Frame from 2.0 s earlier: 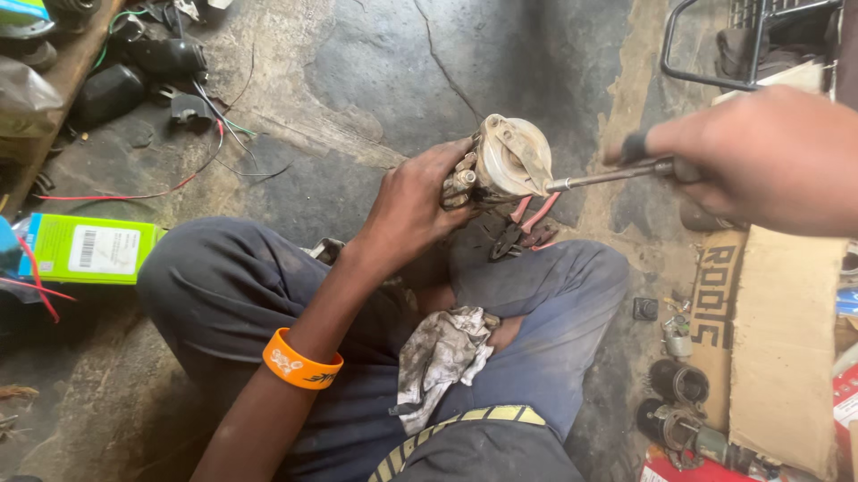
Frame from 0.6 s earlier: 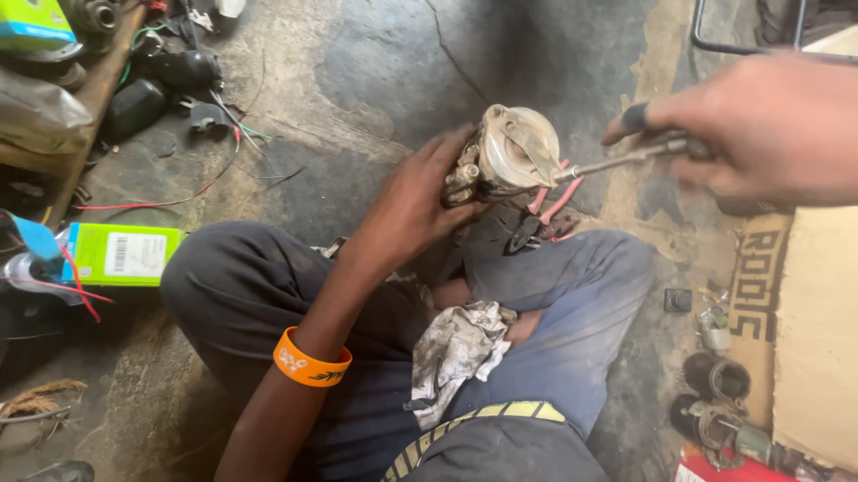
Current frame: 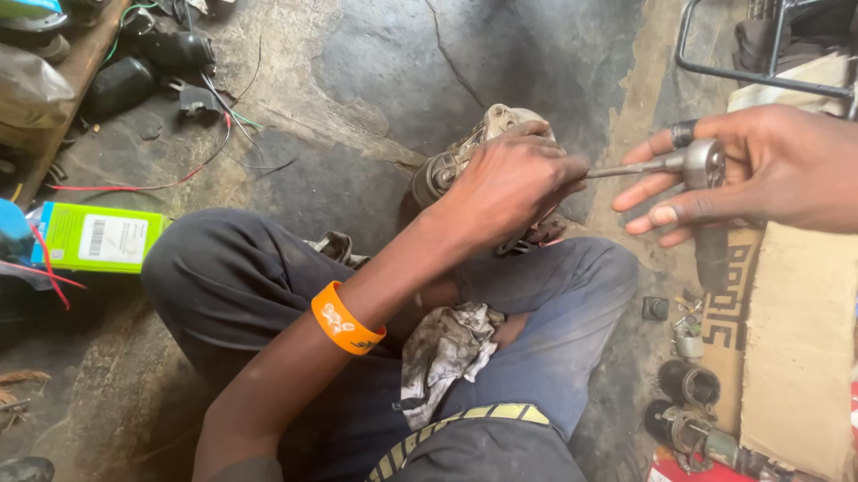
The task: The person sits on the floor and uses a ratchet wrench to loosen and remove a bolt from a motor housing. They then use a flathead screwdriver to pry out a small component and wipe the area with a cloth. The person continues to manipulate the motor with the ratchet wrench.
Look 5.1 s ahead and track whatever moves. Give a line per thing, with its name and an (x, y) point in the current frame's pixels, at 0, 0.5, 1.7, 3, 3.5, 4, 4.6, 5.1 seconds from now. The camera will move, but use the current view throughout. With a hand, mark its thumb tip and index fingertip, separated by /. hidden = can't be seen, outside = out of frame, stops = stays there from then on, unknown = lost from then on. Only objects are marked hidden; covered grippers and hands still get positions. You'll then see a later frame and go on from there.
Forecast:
ratchet wrench with extension bar and grey-red handle: (702, 171) (705, 147) (706, 153) (660, 145) (631, 141) (667, 160) (662, 163) (661, 114)
starter motor with round silver end cap: (489, 154) (514, 156) (511, 156) stops
left hand: (573, 189)/(564, 180) (497, 210)/(479, 107) (478, 202)/(476, 108) (476, 199)/(477, 111) (476, 196)/(476, 106) stops
right hand: (670, 198)/(633, 168) (711, 173)/(670, 167) (709, 189)/(675, 174) (661, 168)/(623, 133) (656, 119)/(620, 122) (673, 158)/(665, 147) (696, 194)/(685, 182) (657, 166)/(680, 138)

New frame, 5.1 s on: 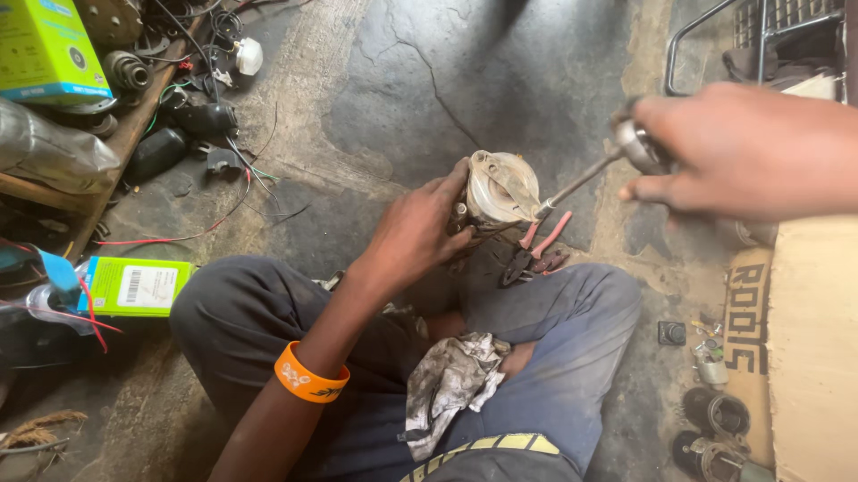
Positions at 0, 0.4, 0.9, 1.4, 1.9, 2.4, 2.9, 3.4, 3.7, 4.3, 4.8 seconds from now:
ratchet wrench with extension bar and grey-red handle: (638, 147) (632, 184) (641, 193) (635, 158) (641, 177) (641, 168) (636, 175) (625, 183) (627, 185) (631, 178) (644, 181)
starter motor with round silver end cap: (497, 194) (494, 193) (494, 194) (495, 193) (494, 192) (467, 191) stops
left hand: (470, 234)/(463, 152) (469, 234)/(462, 151) (466, 237)/(456, 155) (467, 234)/(461, 152) (465, 238)/(456, 156) (577, 212)/(595, 192) (579, 203)/(573, 171) (589, 194)/(596, 178) (594, 200)/(604, 171) (554, 207)/(569, 189) (580, 191)/(589, 171)
right hand: (640, 195)/(660, 168) (643, 167)/(627, 171) (672, 226)/(671, 207) (653, 204)/(660, 170) (643, 155)/(597, 145) (669, 171)/(631, 142) (640, 214)/(643, 154) (623, 219)/(646, 186) (614, 222)/(631, 170) (626, 214)/(661, 192) (647, 229)/(643, 209)

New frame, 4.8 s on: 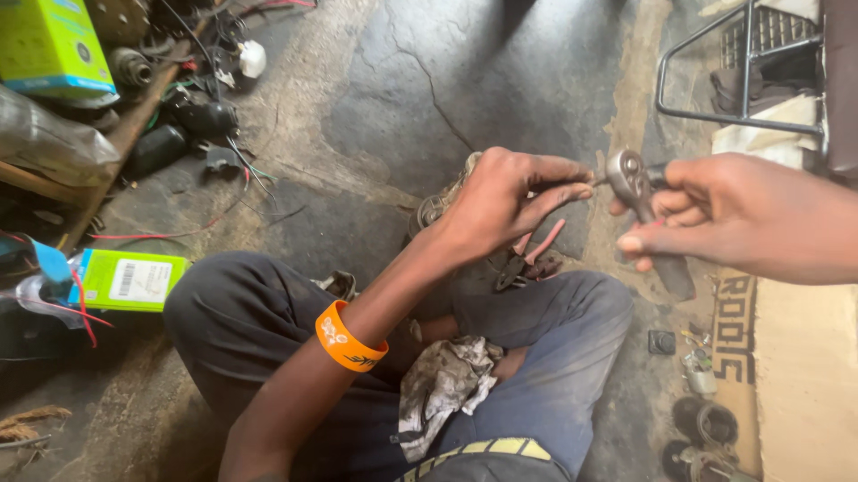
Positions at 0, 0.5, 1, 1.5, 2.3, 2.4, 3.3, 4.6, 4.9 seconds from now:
ratchet wrench with extension bar and grey-red handle: (634, 187) (636, 184) (633, 201) (637, 195) (600, 148) (584, 142) (535, 110) (606, 181) (629, 160)
left hand: (573, 195)/(582, 177) (588, 204)/(597, 183) (593, 204)/(602, 186) (597, 205)/(609, 178) (569, 186)/(551, 171) (570, 176)/(557, 162) (583, 196)/(584, 179) (577, 194)/(591, 173) (582, 198)/(589, 183)
right hand: (637, 234)/(634, 215) (673, 240)/(674, 226) (635, 270)/(666, 138) (641, 262)/(653, 149) (620, 160)/(628, 100) (602, 196)/(620, 137) (520, 102)/(510, 99) (633, 253)/(640, 263) (706, 136)/(710, 83)

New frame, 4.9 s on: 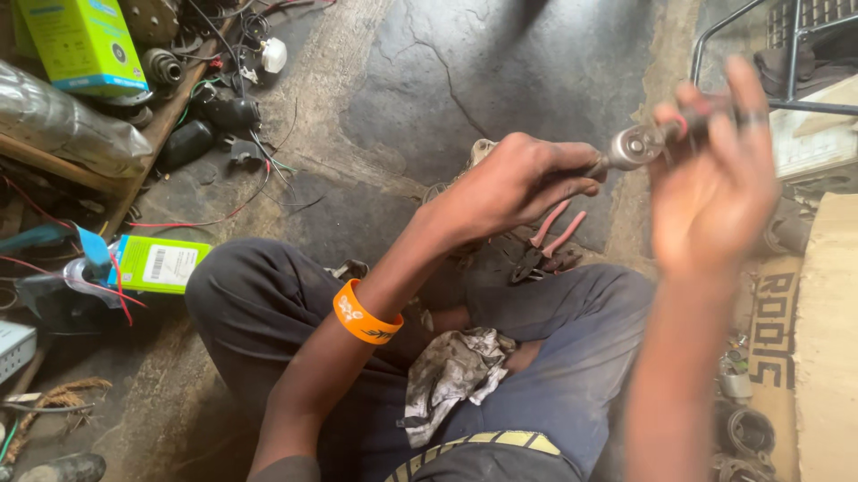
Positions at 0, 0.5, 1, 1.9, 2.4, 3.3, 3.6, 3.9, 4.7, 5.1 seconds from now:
ratchet wrench with extension bar and grey-red handle: (643, 145) (629, 157) (607, 189) (596, 181) (645, 158) (595, 144) (655, 146) (665, 148) (628, 151) (650, 126)
left hand: (592, 185)/(600, 169) (588, 209)/(598, 164) (572, 206)/(589, 193) (577, 207)/(597, 149) (572, 199)/(568, 182) (560, 192)/(583, 156) (576, 200)/(590, 169) (565, 201)/(579, 177) (571, 202)/(568, 173) (574, 201)/(568, 181)
right hand: (727, 116)/(735, 60) (498, 202)/(506, 186) (690, 230)/(689, 200) (531, 212)/(555, 186) (744, 188)/(708, 167) (521, 125)/(544, 126) (662, 154)/(664, 90) (756, 115)/(650, 142) (615, 115)/(602, 132) (650, 127)/(649, 119)

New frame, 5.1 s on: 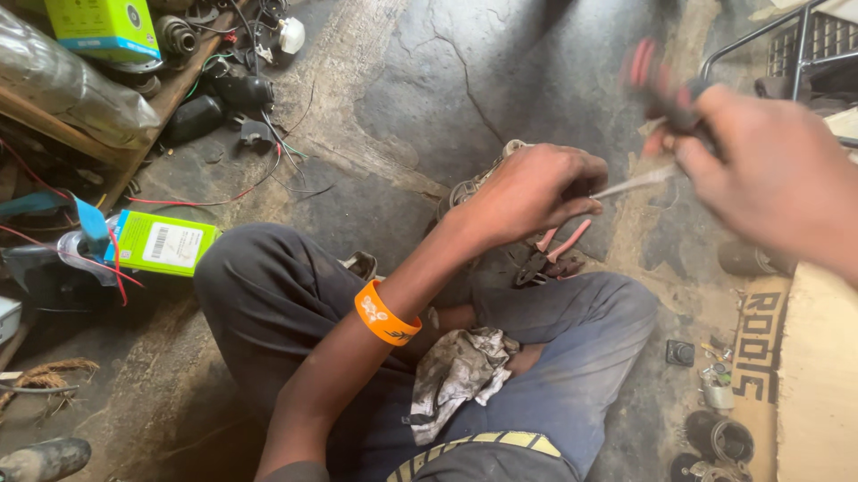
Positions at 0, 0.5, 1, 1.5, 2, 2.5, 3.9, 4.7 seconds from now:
ratchet wrench with extension bar and grey-red handle: (677, 141) (707, 180) (692, 175) (655, 203) (686, 173) (652, 184) (676, 189) (666, 160)
starter motor with round silver end cap: (491, 177) (504, 166) (512, 168) (514, 186) (515, 191) (503, 181) stops
left hand: (594, 209)/(589, 189) (564, 212)/(593, 191) (563, 218)/(595, 192) (552, 223)/(576, 183) (550, 225)/(577, 189) (588, 214)/(582, 187) (649, 197)/(650, 184) (633, 191)/(638, 171)
right hand: (677, 142)/(676, 134) (699, 205)/(731, 172) (681, 134)/(651, 126) (606, 197)/(624, 130) (696, 137)/(652, 134) (612, 154)/(612, 122) (658, 300)/(697, 240) (703, 200)/(742, 138)

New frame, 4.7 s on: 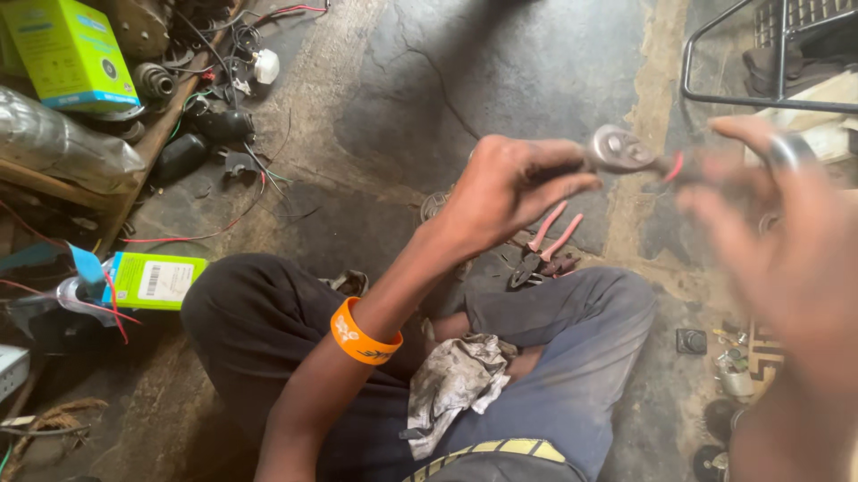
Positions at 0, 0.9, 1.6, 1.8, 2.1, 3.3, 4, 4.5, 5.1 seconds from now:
ratchet wrench with extension bar and grey-red handle: (630, 153) (643, 146) (658, 157) (638, 188) (625, 182) (623, 164) (633, 144) (620, 154) (629, 150)
left hand: (603, 187)/(606, 165) (616, 184)/(583, 168) (615, 185)/(613, 175) (618, 195)/(612, 160) (590, 194)/(622, 164) (629, 191)/(629, 112) (613, 184)/(600, 148) (599, 185)/(565, 153) (617, 180)/(568, 155)
right hand: (671, 190)/(700, 124) (695, 164)/(690, 129) (693, 246)/(735, 173) (661, 290)/(699, 199) (670, 273)/(708, 181) (667, 255)/(688, 180) (669, 241)/(690, 176) (658, 251)/(674, 188) (670, 246)/(685, 187)

